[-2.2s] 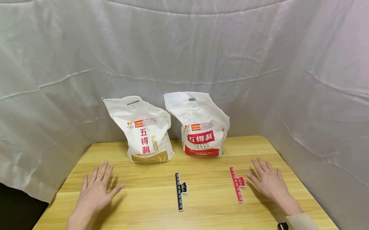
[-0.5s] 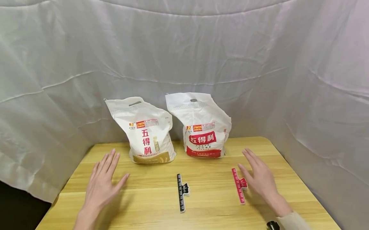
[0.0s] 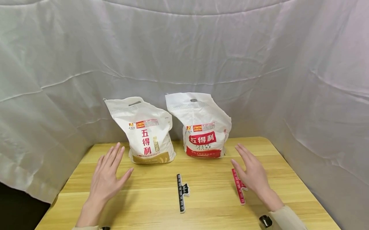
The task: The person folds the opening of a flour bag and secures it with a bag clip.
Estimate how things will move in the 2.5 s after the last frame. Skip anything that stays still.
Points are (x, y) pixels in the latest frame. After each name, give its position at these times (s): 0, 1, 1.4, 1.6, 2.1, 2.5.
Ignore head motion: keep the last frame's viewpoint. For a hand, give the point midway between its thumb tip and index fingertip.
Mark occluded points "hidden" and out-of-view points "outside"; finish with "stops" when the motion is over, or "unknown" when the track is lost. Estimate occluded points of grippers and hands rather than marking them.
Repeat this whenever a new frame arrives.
left hand: (129, 159) (140, 147) (140, 143) (141, 140) (142, 131) (143, 125)
right hand: (235, 154) (214, 147) (206, 143) (203, 140) (196, 134) (189, 129)

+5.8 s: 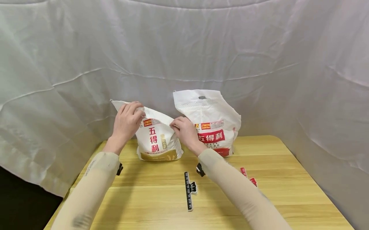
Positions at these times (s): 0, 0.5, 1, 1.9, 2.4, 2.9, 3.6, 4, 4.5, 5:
right hand: (172, 125) (170, 127) (172, 119) (172, 121) (173, 122) (173, 122) (176, 124) (181, 130) (186, 144) (191, 158)

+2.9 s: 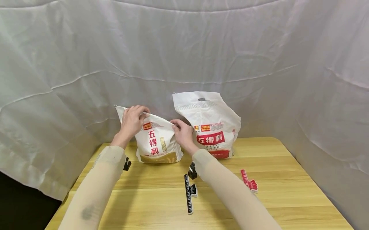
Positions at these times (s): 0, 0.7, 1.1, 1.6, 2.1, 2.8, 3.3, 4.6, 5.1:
right hand: (173, 124) (176, 126) (180, 132) (186, 146) (191, 160) (195, 176) (194, 186) (194, 187) (194, 184)

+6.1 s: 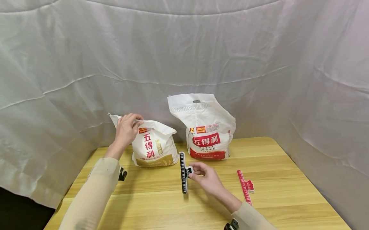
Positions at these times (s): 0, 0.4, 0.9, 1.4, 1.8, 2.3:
black bag clip: (185, 172) (183, 163) (183, 150) (180, 143) (178, 140) (172, 134)
right hand: (190, 170) (189, 161) (189, 150) (186, 143) (183, 138) (177, 131)

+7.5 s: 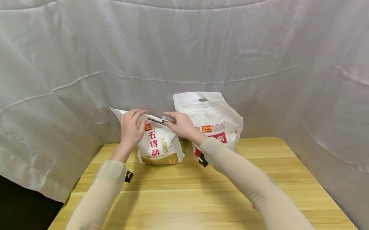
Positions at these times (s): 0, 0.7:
right hand: (165, 118) (172, 120)

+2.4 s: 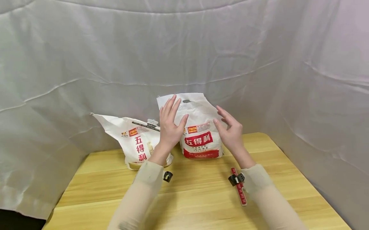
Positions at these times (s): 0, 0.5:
left hand: (185, 107) (197, 99)
right hand: (217, 114) (229, 112)

